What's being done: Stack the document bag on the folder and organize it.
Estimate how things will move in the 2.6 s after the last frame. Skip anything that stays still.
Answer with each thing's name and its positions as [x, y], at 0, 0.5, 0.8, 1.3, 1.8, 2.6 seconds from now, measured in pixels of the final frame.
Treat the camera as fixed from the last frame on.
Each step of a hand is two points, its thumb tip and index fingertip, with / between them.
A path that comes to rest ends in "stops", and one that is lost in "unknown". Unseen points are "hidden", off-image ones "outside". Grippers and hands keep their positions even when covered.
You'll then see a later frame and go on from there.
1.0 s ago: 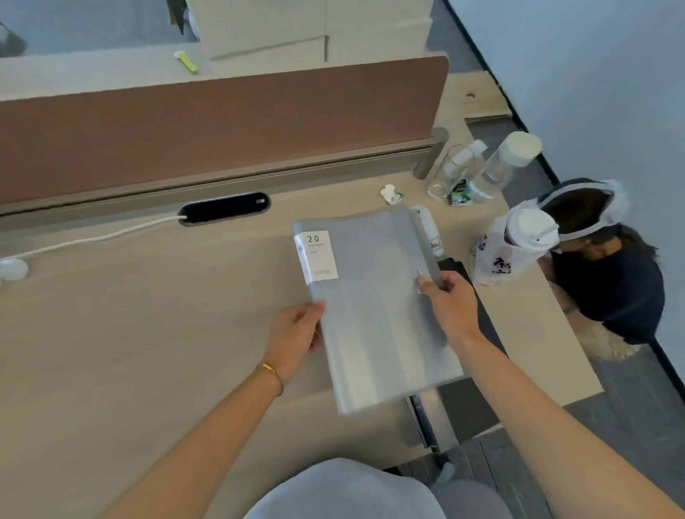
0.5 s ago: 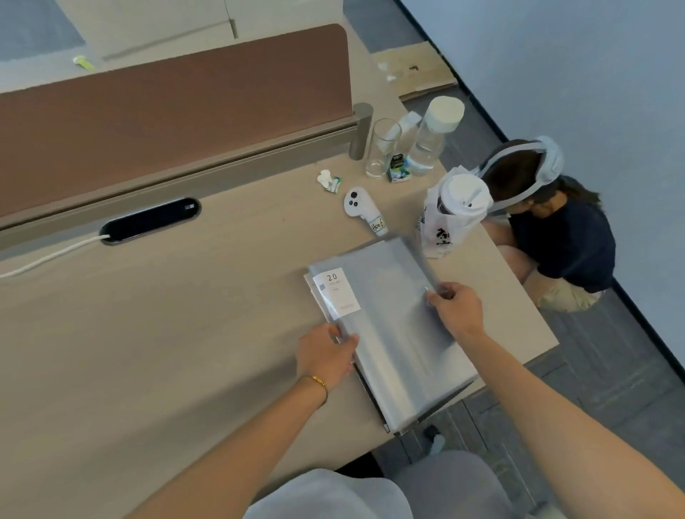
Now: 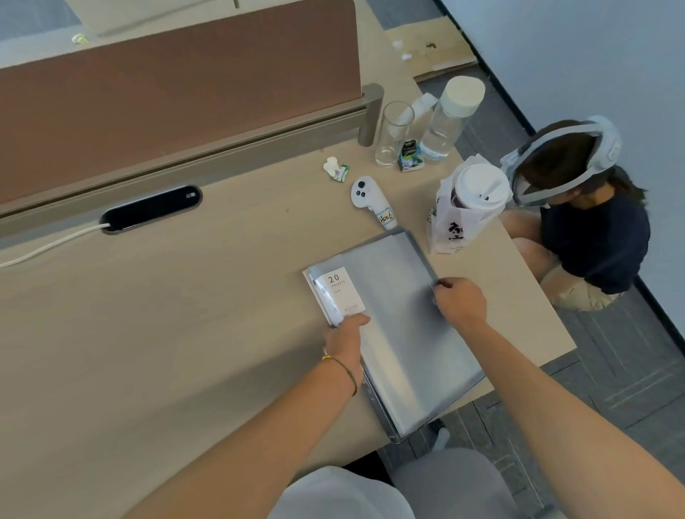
translucent gray document bag: [398, 330] [374, 319] [364, 276] [322, 249] [111, 330] [25, 348]
black folder: [385, 417] [390, 217] [368, 237] [309, 158] [159, 324] [52, 332]
left hand: [370, 316]/[353, 317] [342, 323]/[332, 289] [311, 296]/[299, 274] [278, 266]/[256, 235] [64, 328]/[46, 326] outside
right hand: [438, 291]/[433, 301] [428, 308]/[424, 285] [406, 281]/[407, 246] [382, 257]/[375, 224] [170, 301]/[153, 276] [64, 321]/[67, 310]

